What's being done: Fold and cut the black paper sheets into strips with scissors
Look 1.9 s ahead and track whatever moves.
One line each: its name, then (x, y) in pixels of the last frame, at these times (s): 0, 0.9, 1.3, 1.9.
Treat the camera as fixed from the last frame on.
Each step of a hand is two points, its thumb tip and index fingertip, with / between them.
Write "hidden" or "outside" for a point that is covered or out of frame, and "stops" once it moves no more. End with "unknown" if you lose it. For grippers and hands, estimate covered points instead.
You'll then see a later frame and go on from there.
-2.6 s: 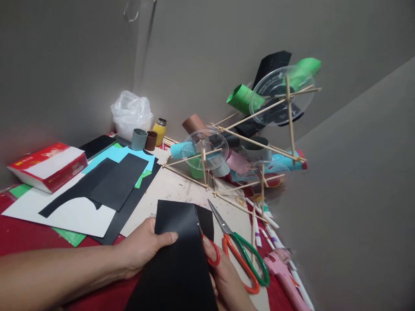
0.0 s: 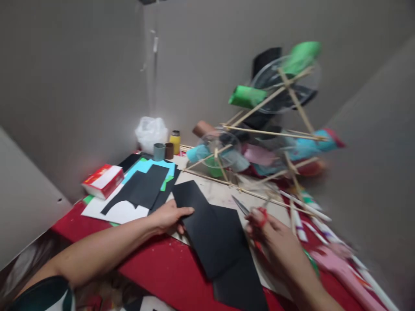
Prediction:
small red-handled scissors: (261, 219) (258, 219) (250, 231) (247, 234)
black paper sheet: (204, 229) (218, 258) (226, 279) (219, 269)
left hand: (199, 210)/(196, 218) (200, 231)/(196, 230) (214, 252)/(208, 241) (195, 249)/(191, 239)
right hand: (253, 211)/(246, 220) (248, 219)/(246, 233) (244, 229)/(240, 244) (239, 232)/(241, 250)

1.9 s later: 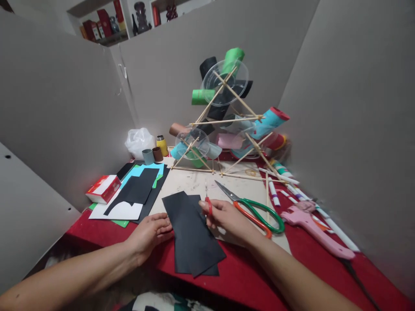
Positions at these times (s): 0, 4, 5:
small red-handled scissors: (207, 202) (200, 207) (199, 208)
right hand: (199, 201)/(207, 216) (194, 212)/(207, 222) (195, 213)/(206, 224)

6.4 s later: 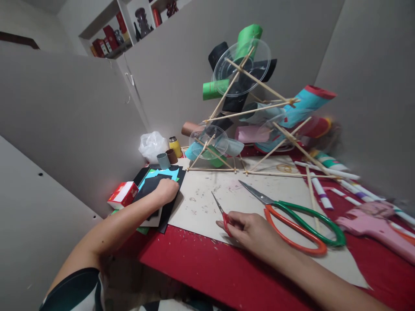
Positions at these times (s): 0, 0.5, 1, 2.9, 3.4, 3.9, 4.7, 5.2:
small red-handled scissors: (224, 216) (224, 215) (226, 213) (224, 220) (230, 212) (228, 215) (193, 208) (193, 208)
black paper sheet: (150, 185) (146, 196) hidden (150, 198) (149, 188) (142, 188) (142, 186) (146, 192)
stack of black, white and blue paper: (159, 197) (150, 191) (144, 184) (157, 201) (153, 190) (146, 188) (145, 186) (150, 194)
left hand: (173, 190)/(173, 192) (164, 177)/(163, 180) (150, 167)/(150, 169) (148, 226)/(158, 222) (139, 206)/(145, 198) (136, 201)/(139, 206) (135, 199)/(138, 201) (144, 212)/(147, 202)
right hand: (220, 222)/(234, 234) (219, 220)/(235, 234) (216, 218)/(229, 228) (217, 229)/(224, 235) (231, 219)/(242, 220) (229, 219)/(243, 221) (171, 213)/(177, 212) (160, 206)/(159, 207)

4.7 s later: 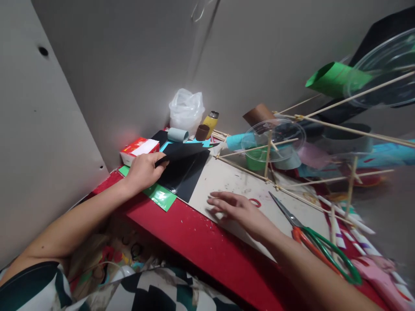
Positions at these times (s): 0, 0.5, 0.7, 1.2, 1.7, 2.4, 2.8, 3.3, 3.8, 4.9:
black paper sheet: (178, 151) (177, 160) (176, 159) (176, 150) (173, 151) (173, 153) (175, 158) (174, 159) stops
stack of black, white and blue paper: (183, 153) (181, 164) (180, 163) (179, 153) (177, 152) (177, 156) (180, 164) (178, 164) (178, 164) (181, 167)
green paper pack in plastic sleeve: (161, 197) (161, 197) (161, 197) (161, 197) (161, 197) (167, 187) (164, 201) (166, 198) (168, 196) hidden
left hand: (165, 164)/(166, 168) (170, 183)/(174, 173) (174, 189)/(179, 170) (167, 165)/(169, 169) (165, 166)/(167, 170) (168, 172)/(173, 167) (172, 190)/(179, 166) (173, 182)/(181, 163) (172, 183)/(183, 166) (169, 191)/(183, 180)
right hand: (213, 200)/(212, 198) (193, 184)/(194, 185) (189, 175)/(194, 179) (188, 194)/(184, 193) (181, 175)/(185, 175) (181, 170)/(179, 170) (184, 172)/(181, 171) (187, 183)/(184, 186) (173, 189)/(169, 191) (167, 187)/(168, 193)

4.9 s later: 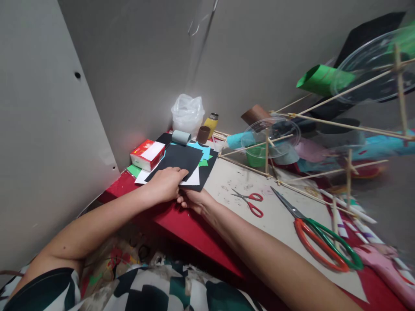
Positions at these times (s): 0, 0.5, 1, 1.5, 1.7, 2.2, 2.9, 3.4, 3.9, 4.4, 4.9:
stack of black, white and blue paper: (186, 165) (191, 165) (194, 164) (191, 163) (190, 162) (187, 161) (187, 163) (186, 161) (185, 162) (187, 158) (188, 164)
left hand: (176, 187)/(189, 177) (172, 186)/(182, 178) (168, 185)/(178, 179) (167, 186)/(175, 178) (168, 187)/(174, 177) (171, 184)/(178, 176) (173, 185)/(179, 176) (173, 183)/(178, 176) (174, 184)/(178, 176) (178, 177)/(178, 176) (177, 185)/(178, 189)
right hand: (175, 183)/(175, 189) (176, 187)/(174, 191) (185, 181)/(187, 179) (181, 192)/(176, 191) (178, 194)/(173, 193) (177, 193)/(173, 195) (176, 189)/(169, 191) (175, 187)/(171, 190) (175, 190)/(176, 198) (183, 181)/(186, 188) (184, 181)/(188, 185)

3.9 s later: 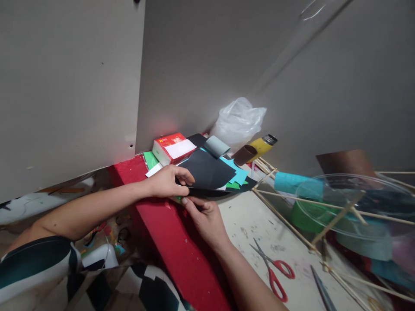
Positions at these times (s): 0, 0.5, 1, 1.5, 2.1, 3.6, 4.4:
stack of black, white and blue paper: (212, 174) (216, 170) (215, 179) (218, 179) (217, 177) (217, 177) (224, 179)
green paper pack in plastic sleeve: (178, 200) (181, 202) (185, 208) (185, 205) (180, 201) (180, 202) (189, 208)
left hand: (186, 192)/(195, 185) (195, 187)/(195, 185) (190, 197)/(189, 202) (190, 212)/(199, 202) (186, 203)/(193, 198) (185, 202)/(193, 199) (185, 198)/(186, 206)
right hand: (183, 200)/(180, 209) (199, 194)/(198, 204) (200, 196)/(203, 202) (206, 192)/(200, 198) (196, 198)/(190, 201) (193, 198)/(190, 197) (200, 198)/(197, 199)

